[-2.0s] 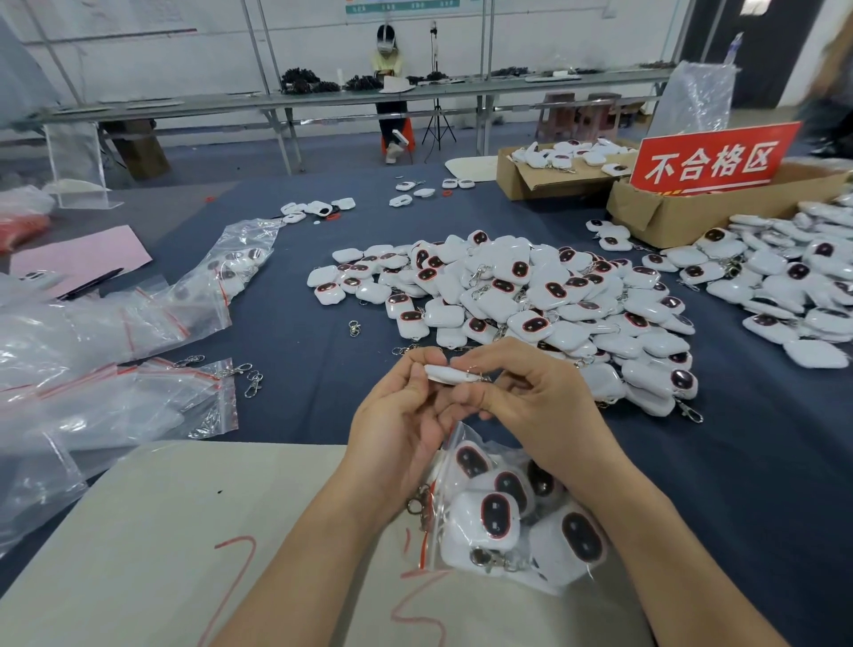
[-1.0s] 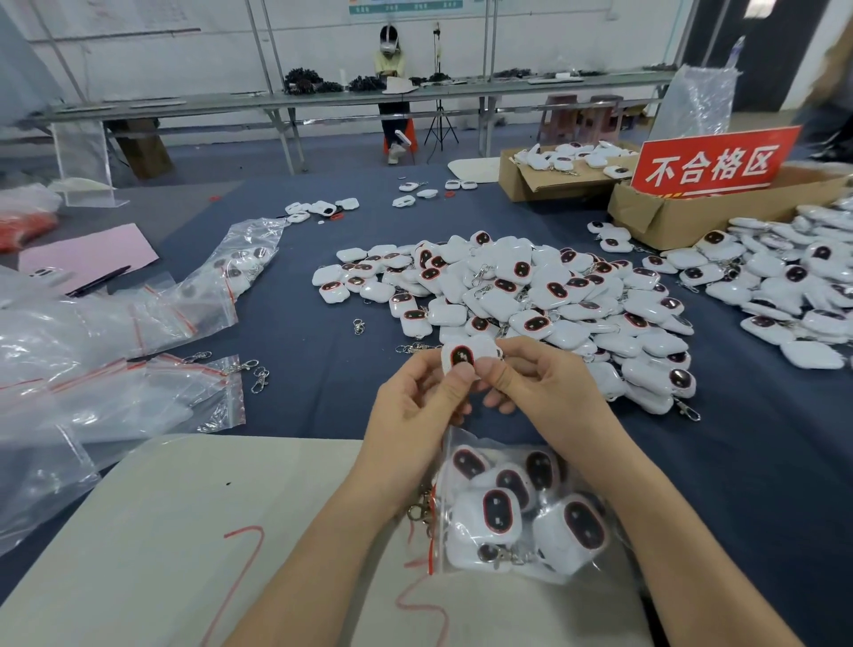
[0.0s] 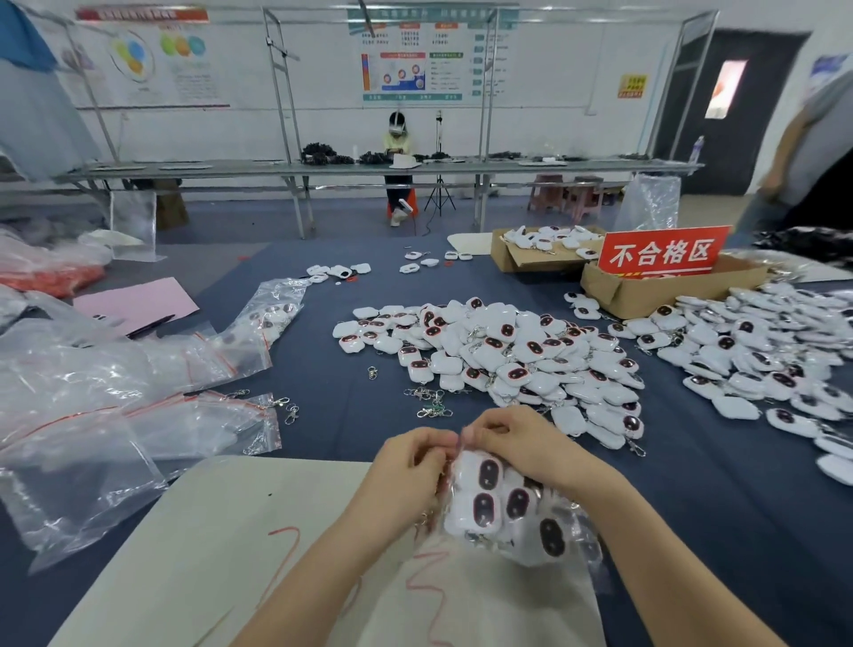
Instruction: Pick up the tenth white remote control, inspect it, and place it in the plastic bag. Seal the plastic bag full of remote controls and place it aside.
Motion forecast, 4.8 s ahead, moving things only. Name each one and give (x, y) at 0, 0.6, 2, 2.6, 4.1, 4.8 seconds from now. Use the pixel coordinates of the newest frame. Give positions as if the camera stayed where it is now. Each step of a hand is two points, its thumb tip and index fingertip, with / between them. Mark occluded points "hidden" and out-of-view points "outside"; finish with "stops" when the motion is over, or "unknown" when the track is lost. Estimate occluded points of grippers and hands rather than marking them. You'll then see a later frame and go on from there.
zip bag full of remote controls: (513, 510) (501, 461) (448, 476) (449, 483) stops
left hand: (433, 451)/(454, 443) (438, 418)/(446, 414) (397, 410)/(408, 414) (415, 415)/(421, 426) (426, 421)/(439, 427) (429, 420)/(435, 425)
right hand: (457, 431)/(458, 444) (521, 358)/(504, 367) (459, 407)/(449, 423) (444, 415)/(436, 434) (452, 418)/(444, 423) (471, 402)/(456, 426)

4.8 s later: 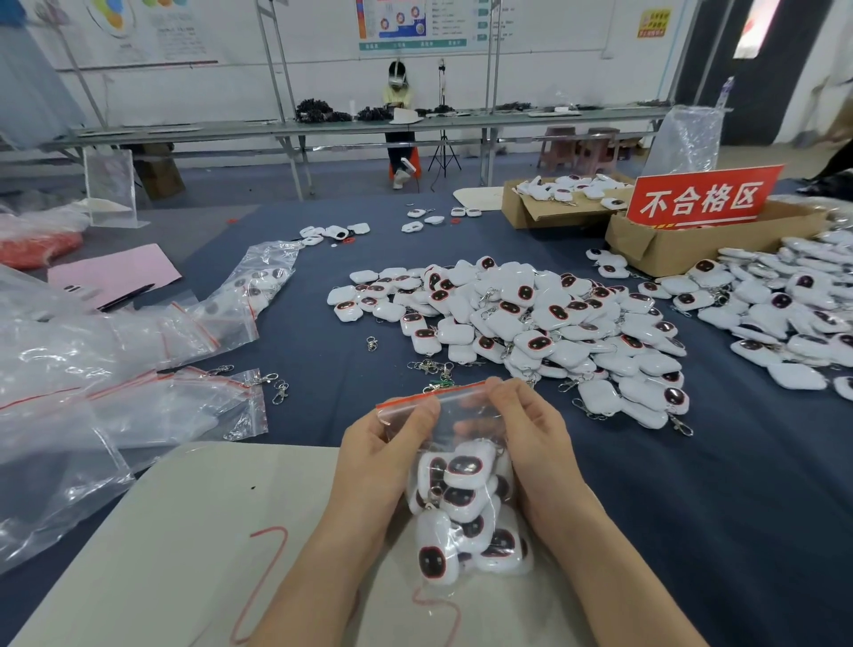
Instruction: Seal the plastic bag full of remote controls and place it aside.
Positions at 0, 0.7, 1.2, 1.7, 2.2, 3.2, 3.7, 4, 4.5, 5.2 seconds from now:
zip bag full of remote controls: (462, 488) (468, 498) (473, 494) (481, 482) (409, 422) (265, 365) (203, 340) stops
clear zip bag with red strip: hidden hidden hidden hidden hidden (200, 375) (496, 411) (522, 428) (558, 476) (562, 498)
left hand: (436, 401)/(444, 405) (473, 397)/(471, 401) (442, 424)/(431, 443) (395, 453)/(360, 474) (397, 431)/(388, 416) (188, 381)/(206, 375) (372, 376)/(380, 378) (444, 438)/(460, 449) (459, 453)/(445, 483) (437, 334)/(417, 334)
right hand: (487, 377)/(470, 406) (485, 381)/(469, 402) (493, 384)/(497, 419) (514, 389)/(512, 407) (441, 321)/(436, 321) (430, 409)/(414, 390) (513, 410)/(513, 399) (521, 427)/(534, 417) (464, 409)/(447, 405) (513, 379)/(492, 371)

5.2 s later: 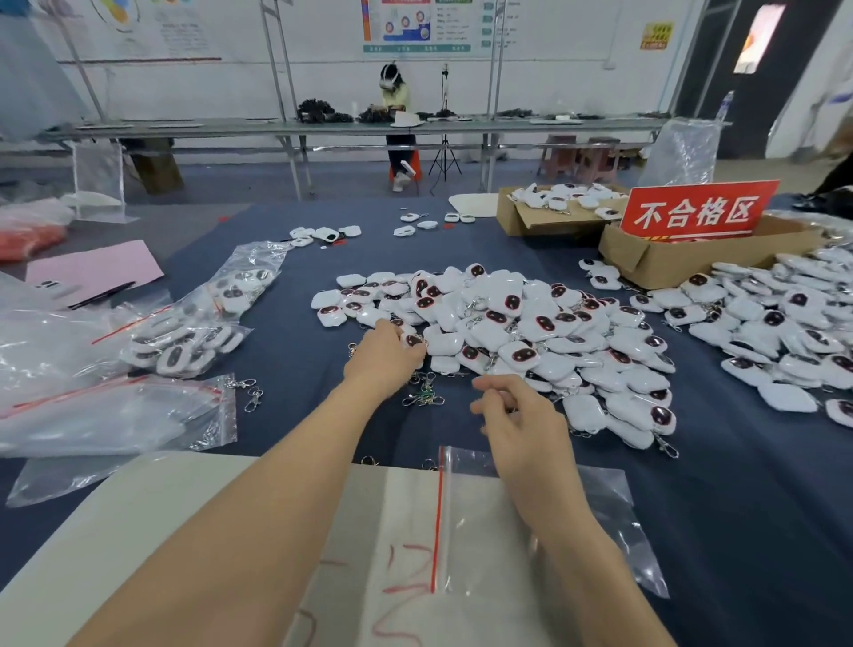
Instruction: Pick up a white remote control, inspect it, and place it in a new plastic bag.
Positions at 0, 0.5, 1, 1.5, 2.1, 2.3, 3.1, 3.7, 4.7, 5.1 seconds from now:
white remote control keychain: (412, 343) (422, 405) (428, 412) stops
left hand: (420, 344)/(400, 342) (417, 408)/(424, 393) (420, 405)/(434, 397) (429, 416)/(439, 392) (428, 417)/(438, 389) (418, 407)/(435, 395) (432, 428)/(444, 392) (422, 403)/(437, 389) (425, 417)/(444, 394) (439, 410)/(439, 405)
right hand: (492, 394)/(471, 385) (438, 398)/(424, 389) (438, 408)/(430, 400) (443, 404)/(434, 401) (444, 402)/(433, 395) (438, 407)/(426, 398) (443, 405)/(436, 402) (436, 410)/(427, 401) (428, 414)/(427, 388) (443, 403)/(438, 401)

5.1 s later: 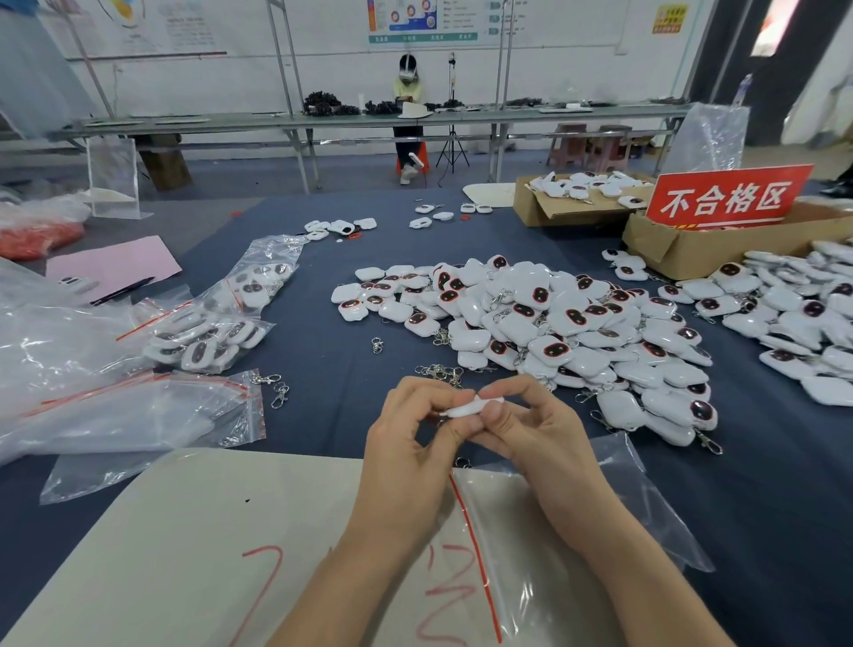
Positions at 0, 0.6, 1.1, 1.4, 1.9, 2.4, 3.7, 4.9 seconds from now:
white remote control keychain: (471, 407) (467, 398) (457, 408) (464, 411) (477, 405) (473, 408) (470, 398) (460, 393)
left hand: (478, 406)/(479, 401) (459, 400)/(461, 396) (442, 388)/(463, 389) (450, 385)/(467, 387) (458, 401)/(474, 390) (455, 415)/(454, 358) (461, 403)/(471, 390) (425, 383)/(449, 373)
right hand: (483, 399)/(478, 397) (486, 402)/(484, 388) (477, 409)/(465, 389) (473, 415)/(475, 396) (479, 407)/(482, 398) (473, 411)/(480, 371) (480, 404)/(483, 390) (486, 393)/(471, 400)

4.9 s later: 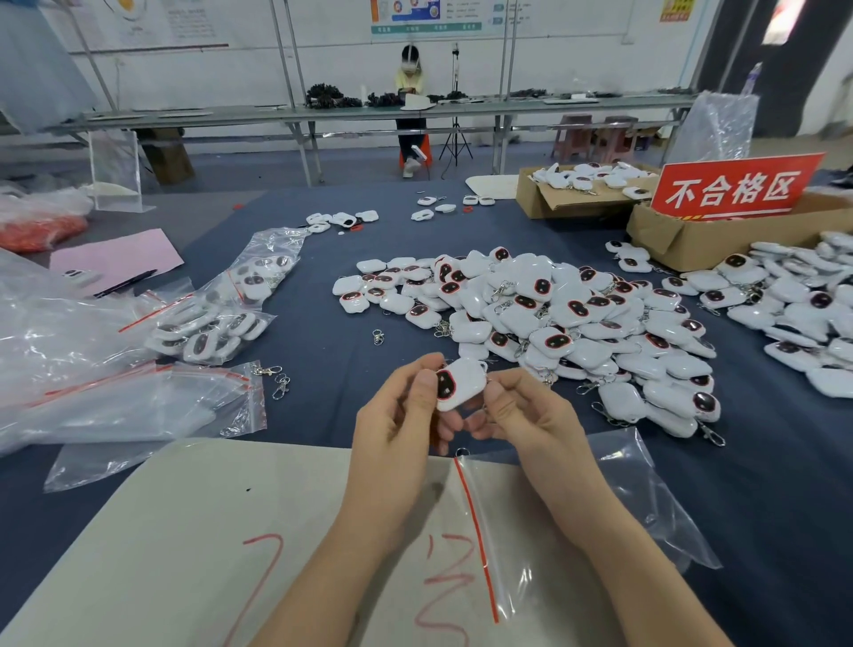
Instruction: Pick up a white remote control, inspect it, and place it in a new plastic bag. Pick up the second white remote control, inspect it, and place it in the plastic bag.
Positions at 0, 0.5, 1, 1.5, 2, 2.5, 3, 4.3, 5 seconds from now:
clear zip bag with red strip: (570, 523) (570, 523) (570, 523) (610, 522) (616, 518) (625, 520) (609, 512) (594, 520) (594, 520)
white remote control keychain: (460, 383) (453, 391) (405, 371) (468, 444) (473, 442) (557, 529) (550, 525) (592, 556) (592, 556)
white remote control keychain: (504, 345) (504, 345) (504, 345) (504, 345) (504, 345) (504, 345) (504, 345) (533, 358) (487, 387)
left hand: (425, 373)/(449, 363) (439, 382)/(474, 409) (394, 361)/(403, 349) (467, 421)/(476, 410) (466, 422)/(477, 423) (532, 476)/(540, 413) (538, 483)/(531, 405) (510, 345)/(509, 371) (473, 390)/(492, 374)
right hand: (486, 384)/(471, 391) (478, 385)/(461, 398) (510, 417)/(457, 402) (529, 431)/(507, 441) (543, 435)/(519, 428) (547, 421)/(523, 413) (575, 411)/(548, 410) (559, 381)/(548, 354) (494, 398)/(492, 374)

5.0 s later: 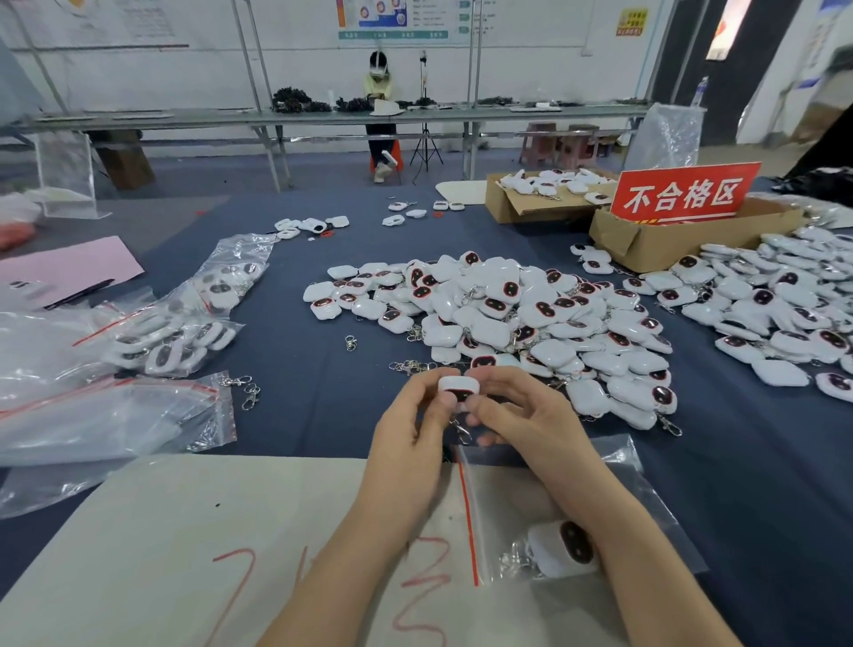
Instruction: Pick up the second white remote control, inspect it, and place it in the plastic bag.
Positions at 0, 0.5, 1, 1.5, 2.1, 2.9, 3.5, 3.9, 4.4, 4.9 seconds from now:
left hand: (446, 393)/(464, 377) (450, 392)/(471, 379) (456, 388)/(480, 373) (460, 390)/(481, 373) (467, 406)/(482, 377) (462, 400)/(463, 385) (454, 400)/(444, 359) (457, 406)/(456, 390) (440, 388)/(446, 370) (449, 379)/(476, 375)
right hand: (466, 400)/(463, 377) (466, 399)/(463, 377) (469, 398)/(466, 380) (473, 399)/(473, 388) (470, 395)/(468, 386) (486, 398)/(478, 389) (473, 394)/(473, 370) (476, 406)/(479, 391) (473, 400)/(463, 374) (471, 405)/(470, 386)

